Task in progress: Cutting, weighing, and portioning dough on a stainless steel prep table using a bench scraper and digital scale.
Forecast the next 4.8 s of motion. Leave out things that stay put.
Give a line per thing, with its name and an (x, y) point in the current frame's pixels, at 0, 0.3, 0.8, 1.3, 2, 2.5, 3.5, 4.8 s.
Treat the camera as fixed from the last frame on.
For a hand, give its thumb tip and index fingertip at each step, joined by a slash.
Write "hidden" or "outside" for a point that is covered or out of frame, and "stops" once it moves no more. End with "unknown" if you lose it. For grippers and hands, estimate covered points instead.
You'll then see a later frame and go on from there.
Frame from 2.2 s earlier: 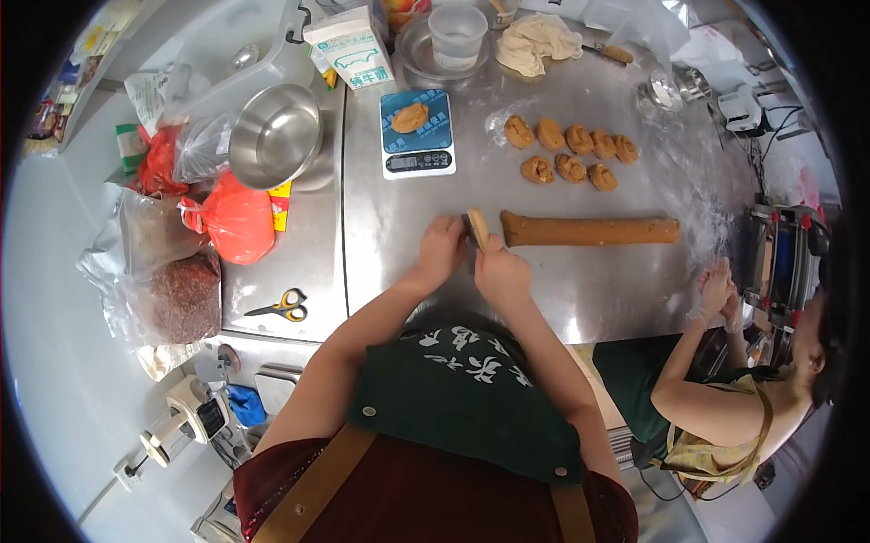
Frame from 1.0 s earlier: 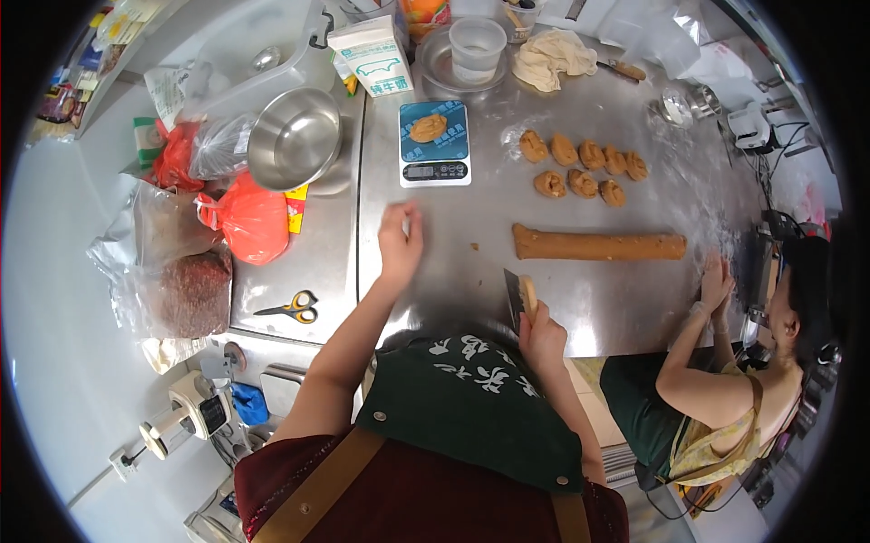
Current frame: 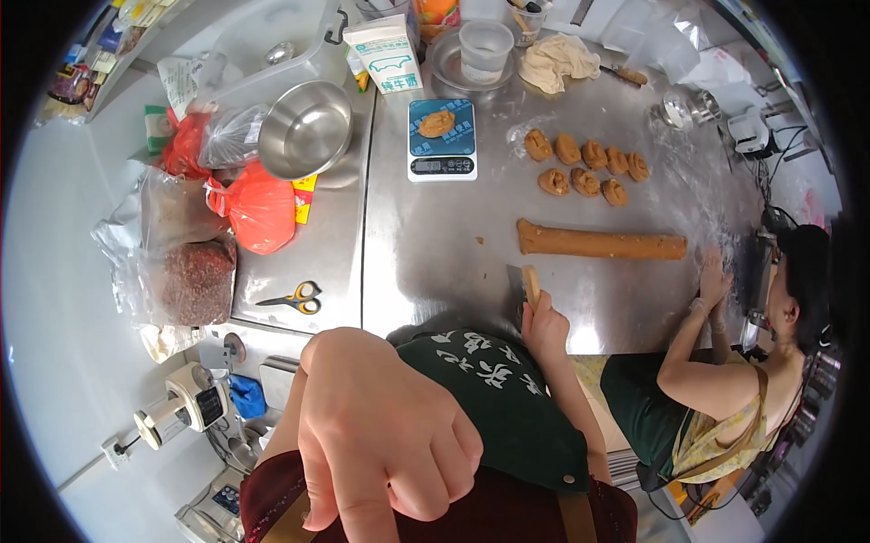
bench scraper with wooden handle: (526, 287) (527, 287) (522, 283) (520, 290) (570, 310) (566, 253) (545, 239) (555, 303)
brown dough portion: (436, 124) (436, 124) (440, 124) (476, 131) (636, 196) stops
brown dough portion: hidden hidden hidden hidden hidden hidden (530, 236) (439, 117)
left hand: outside (347, 529)/outside (445, 142)/(432, 109) (479, 142)/(481, 121) (626, 204)/(640, 200) (519, 238)/(530, 222) (527, 237)/(522, 219) (462, 198)/(467, 190)

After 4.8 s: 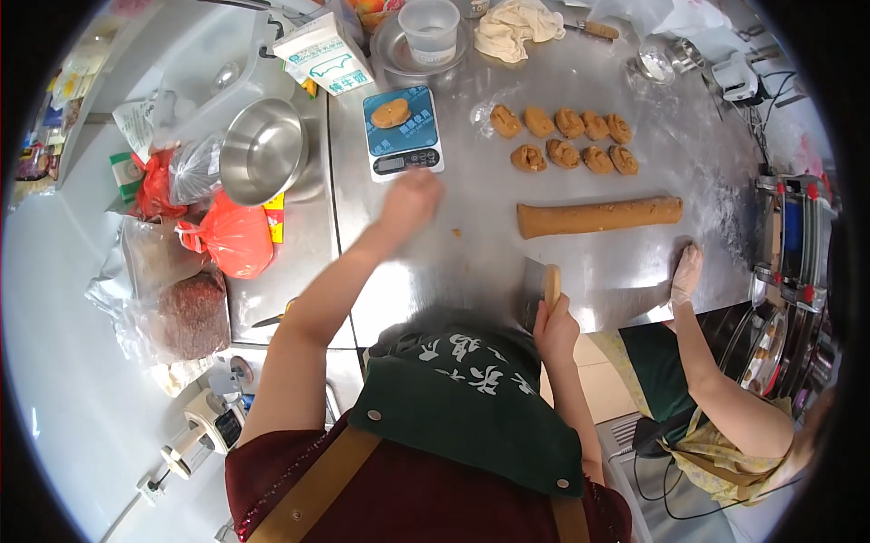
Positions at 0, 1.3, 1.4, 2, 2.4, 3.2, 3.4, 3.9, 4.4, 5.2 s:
bench scraper with wooden handle: (545, 288) (535, 270) (537, 251) (531, 209) (538, 223) (541, 283) (536, 277) (537, 279) (538, 277) hidden
small brown dough slice: hidden hidden hidden (516, 221) (516, 221) (469, 210) (411, 161) (397, 113) stops
left hand: (433, 192)/(437, 183) (456, 178)/(459, 159) (489, 213)/(496, 196) (470, 241)/(474, 225) (469, 249)/(474, 235) (464, 215)/(457, 206) (406, 172)/(400, 164) (389, 128)/(390, 109) (379, 119)/(381, 114) (383, 150)/(381, 149)
right hand: (542, 304)/(556, 296) (530, 288)/(546, 276) (533, 273)/(549, 262) (532, 233)/(545, 228) (534, 243)/(549, 238) (536, 300)/(551, 290) stops

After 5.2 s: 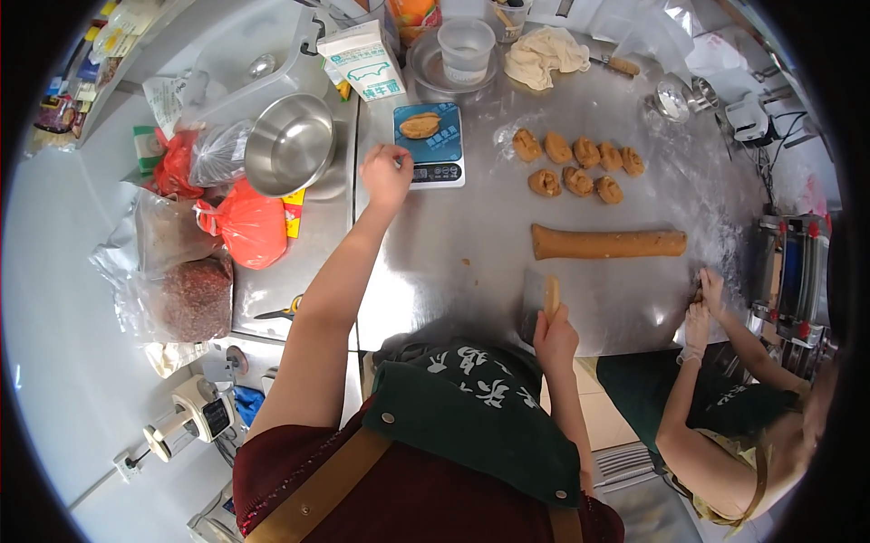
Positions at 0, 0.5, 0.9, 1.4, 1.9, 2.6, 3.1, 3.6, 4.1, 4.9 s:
bench scraper with wooden handle: hidden hidden (541, 296) (539, 293) (509, 267) (503, 255) (528, 299) (540, 307) stops
small brown dough slice: (420, 126) (420, 126) (428, 123) (479, 215) (486, 262) (482, 262) (425, 122) (420, 123) (420, 123) hidden
left hand: (406, 159)/(405, 158) (431, 253)/(433, 252) (421, 132)/(420, 111) (473, 216)/(475, 207) (483, 268)/(487, 253) (477, 269)/(480, 260) (420, 129)/(418, 119) (425, 201)/(423, 188) (437, 250)/(437, 240) (435, 176)/(420, 148)

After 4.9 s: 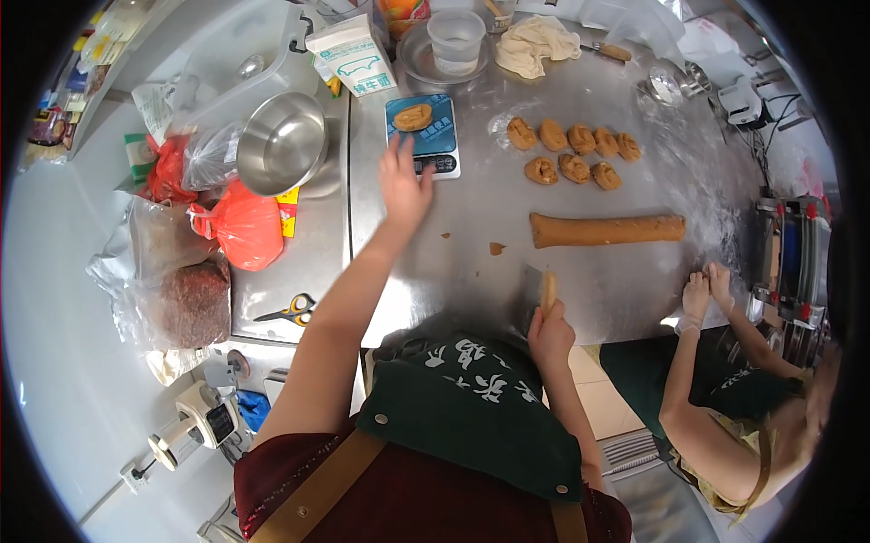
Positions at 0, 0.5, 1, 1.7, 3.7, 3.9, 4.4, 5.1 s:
bench scraper with wooden handle: (541, 293) (537, 295) (536, 298) (611, 290) (510, 289) (510, 290) (501, 272) (493, 303)
long brown dough log: (608, 231) (608, 231) (608, 231) (616, 229) (558, 279) (556, 278) (567, 277) (567, 277)
brown dough portion: (413, 118) (417, 118) (492, 145) (486, 137) stops
brown dough portion: hidden hidden hidden hidden hidden hidden (482, 283) (431, 210)
left hand: (430, 169)/(414, 141) (420, 131)/(420, 109) (474, 152)/(497, 138) (549, 248)/(560, 215) (476, 301)/(484, 268) (477, 302)/(484, 269) (480, 301)/(483, 269) (432, 224)/(425, 198)
right hand: (537, 311)/(552, 301) (534, 311)/(549, 302) (532, 316)/(546, 309) (616, 295)/(615, 296) (507, 310)/(521, 299) (506, 312)/(520, 302) (498, 296)/(510, 291) (495, 325)/(508, 312)

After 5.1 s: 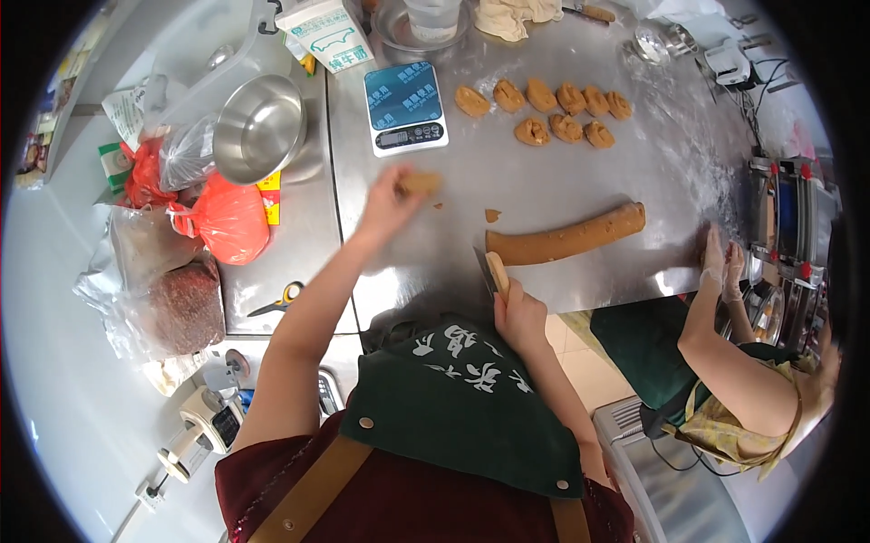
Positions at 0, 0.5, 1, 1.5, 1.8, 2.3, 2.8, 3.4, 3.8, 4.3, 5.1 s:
bench scraper with wooden handle: (492, 273) (486, 275) (486, 273) (484, 271) (485, 273) (492, 277) (522, 276) (498, 251) (501, 227) (542, 264) (483, 258)
brown dough portion: (420, 182) (400, 91) stops
small brown dough scrap: (492, 214) (492, 214) (493, 215) (479, 203) (403, 88) hidden hidden hidden hidden hidden hidden
small brown dough slice: hidden hidden hidden hidden hidden hidden hidden hidden (490, 253) (445, 241) (404, 89)
left hand: (422, 196)/(413, 170) (418, 124)/(416, 105) (481, 214)/(482, 212) (474, 207)/(479, 205) (400, 86)/(404, 85) (364, 141)/(372, 132) (409, 263)/(412, 257) (400, 260)/(403, 254) (418, 256)/(421, 249) (451, 253)/(429, 236) (394, 101)/(409, 88)
right hand: (497, 296)/(509, 281) (491, 300)/(502, 285) (490, 299)/(501, 285) (490, 297)/(500, 284) (490, 297)/(500, 285) (494, 301)/(507, 287) (519, 297)/(536, 283) (504, 275)/(516, 262) (501, 249)/(515, 239) (539, 273)/(555, 277) (488, 282)/(501, 272)

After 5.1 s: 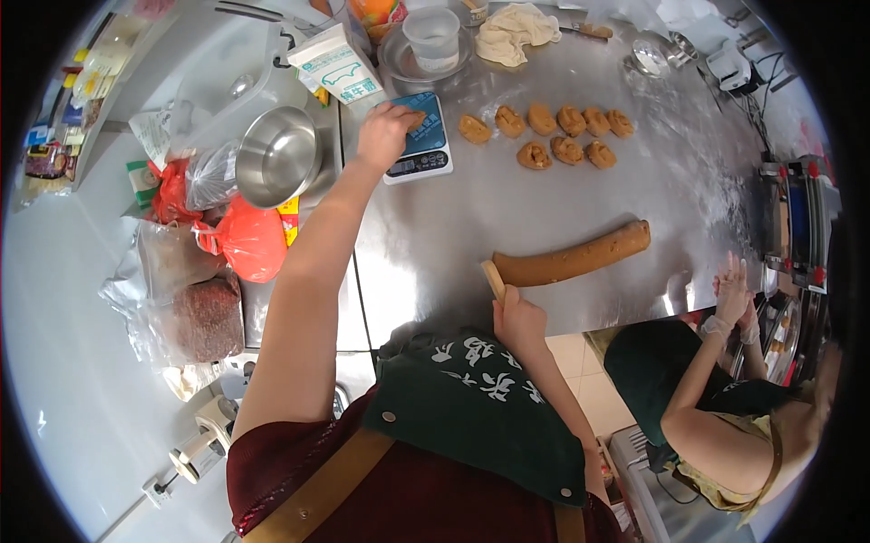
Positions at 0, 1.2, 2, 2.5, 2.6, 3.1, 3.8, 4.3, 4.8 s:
bench scraper with wooden handle: (491, 280) (492, 276) (523, 267) (514, 248) (507, 243) (484, 245) (453, 239) (483, 273) (466, 278)
small brown dough sliver: hidden hidden hidden (495, 257) (485, 248) (444, 238) (415, 233) (411, 118) hidden
left hand: (404, 130)/(417, 117) (423, 278)/(425, 268) (491, 258)/(499, 251) (491, 256)/(495, 251) (487, 253)/(488, 248) (439, 238)/(438, 236) (421, 234)/(422, 228) (407, 121)/(413, 116) (391, 222)/(387, 209)
right hand: (495, 303)/(508, 294) (497, 299)/(508, 290) (521, 281)/(544, 266) (506, 265)/(528, 248) (504, 262)/(525, 242) (486, 265)/(504, 240) (460, 266)/(473, 240) (488, 300)/(499, 271) (482, 302)/(484, 283)

